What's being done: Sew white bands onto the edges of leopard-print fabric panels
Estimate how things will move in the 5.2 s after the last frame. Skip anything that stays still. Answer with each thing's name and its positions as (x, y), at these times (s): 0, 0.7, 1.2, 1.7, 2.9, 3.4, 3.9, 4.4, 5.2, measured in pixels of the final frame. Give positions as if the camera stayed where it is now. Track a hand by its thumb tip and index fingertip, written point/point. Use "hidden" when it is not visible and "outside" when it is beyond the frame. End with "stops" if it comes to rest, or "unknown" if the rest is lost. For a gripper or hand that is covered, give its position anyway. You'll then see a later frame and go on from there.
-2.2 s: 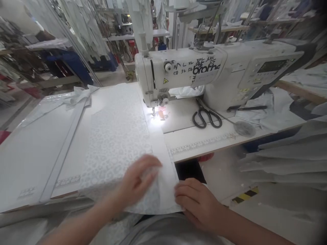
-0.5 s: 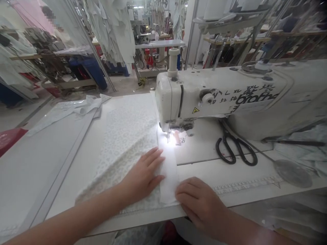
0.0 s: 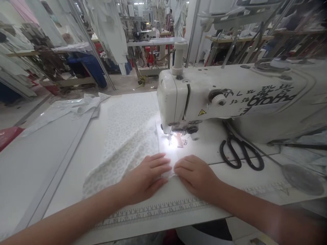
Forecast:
leopard-print fabric panel with white band: (128, 140) (128, 125) (131, 129) (127, 183) (126, 197) (129, 190) (126, 191) (124, 188) outside
black scissors: (239, 148) (239, 148) (239, 148) (239, 148) (239, 148) (239, 148) (237, 147) (234, 181) outside
left hand: (165, 180)/(173, 170) (163, 151)/(170, 145) (152, 130)/(154, 126) (117, 204)/(99, 213) (166, 165)/(171, 151) (164, 155)/(170, 143) (164, 146)/(166, 144) (161, 138)/(158, 143) outside
right hand: (180, 170)/(176, 177) (175, 153)/(170, 148) (181, 148)/(176, 145) (185, 161)/(178, 149) (181, 162)/(174, 153) (183, 155)/(176, 145) (241, 156)/(248, 156) unknown

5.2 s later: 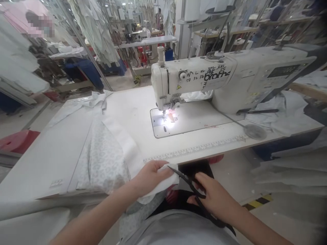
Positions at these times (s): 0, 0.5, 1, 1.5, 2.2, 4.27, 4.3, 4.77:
leopard-print fabric panel with white band: (112, 163) (119, 159) (118, 160) (120, 161) (112, 158) (172, 186) (167, 189) (143, 240)
black scissors: (193, 186) (202, 193) (193, 192) (194, 191) (211, 119) stops
left hand: (175, 170)/(178, 175) (173, 167)/(173, 175) (167, 163)/(166, 167) (167, 162)/(167, 168) (159, 148)/(159, 145) outside outside (131, 188)/(130, 186)
right hand: (190, 196)/(200, 193) (198, 199)/(207, 201) (190, 200)/(199, 197) (189, 196)/(200, 201) (172, 173)/(160, 164) unknown

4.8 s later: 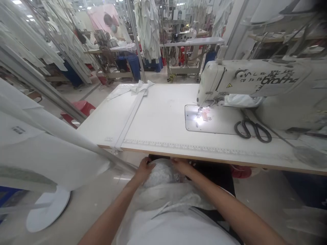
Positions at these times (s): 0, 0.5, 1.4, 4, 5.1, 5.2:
leopard-print fabric panel with small label: (162, 171) (156, 163) (169, 138) (170, 133) stops
left hand: (154, 162)/(152, 161) (134, 124)/(131, 130) (192, 126)/(191, 117) (193, 116)/(192, 119) (198, 123)/(201, 116) (198, 122)/(201, 115)
right hand: (171, 159)/(169, 160) (195, 162)/(206, 166) (188, 180)/(184, 178) unknown

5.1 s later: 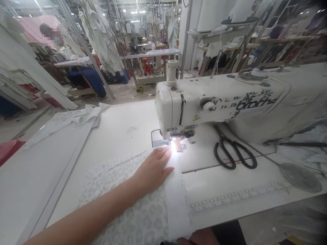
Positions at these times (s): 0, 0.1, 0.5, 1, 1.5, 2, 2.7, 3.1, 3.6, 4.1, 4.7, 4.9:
leopard-print fabric panel with small label: (133, 201) (134, 199) (132, 197) (129, 200) (133, 189) (133, 192) (122, 211) (124, 202) (128, 179) (127, 173) (124, 173) (127, 177)
white fabric band: (176, 194) (177, 193) (177, 193) (175, 196) (178, 199) (180, 206) (181, 219) (177, 207) (176, 190) (174, 182) stops
left hand: (173, 167)/(174, 152) (173, 166)/(174, 151) (172, 169)/(174, 154) (171, 165)/(171, 151) (127, 190)/(123, 171) (124, 180)/(124, 164) (176, 220)/(178, 197) (173, 214)/(176, 187) (168, 187)/(175, 174) (167, 175)/(170, 158) outside/(184, 211) outside/(191, 241)

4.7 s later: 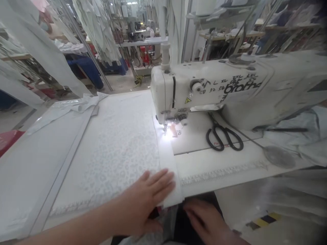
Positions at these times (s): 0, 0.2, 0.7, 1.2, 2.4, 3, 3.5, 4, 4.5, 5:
leopard-print fabric panel with small label: (123, 153) (125, 157) (130, 161) (132, 159) (133, 162) (125, 156) (130, 146) (128, 137) (132, 131) (130, 130)
white fabric band: (168, 160) (169, 162) (173, 172) (173, 170) (176, 178) (170, 168) (165, 147) (164, 141) (161, 132) (157, 125)
left hand: (161, 220)/(174, 183) (162, 215)/(179, 205) (178, 238)/(186, 235) (181, 235)/(188, 234) (164, 172)/(167, 167) (166, 174)/(168, 158) (165, 165)/(171, 155) (163, 156)/(167, 148) (161, 141)/(163, 130) (161, 144)/(171, 141)
right hand: (189, 213)/(183, 215) (181, 204)/(178, 199) (189, 234)/(191, 244) (190, 234)/(188, 238) (197, 233)/(190, 237) (194, 222)/(185, 228) (182, 182)/(174, 188) (176, 157)/(171, 161) (169, 139)/(167, 144) (172, 144)/(167, 145)

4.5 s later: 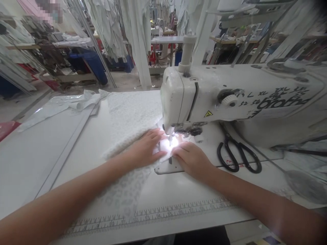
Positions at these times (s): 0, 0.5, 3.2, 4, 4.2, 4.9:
leopard-print fabric panel with small label: (133, 140) (131, 138) (66, 173) (100, 140) (99, 143) (101, 139)
white fabric band: (166, 143) (163, 134) (88, 207) (100, 163) (101, 160) (103, 157)
left hand: (166, 153)/(168, 140) (166, 158)/(178, 155) (146, 157)/(148, 144) (159, 131)/(162, 128) (163, 150)/(167, 148) (163, 151)/(169, 145)
right hand: (176, 152)/(173, 157) (178, 159)/(172, 159) (145, 240)/(146, 195) (178, 174)/(171, 155) (180, 171)/(172, 156) (178, 170)/(173, 150)

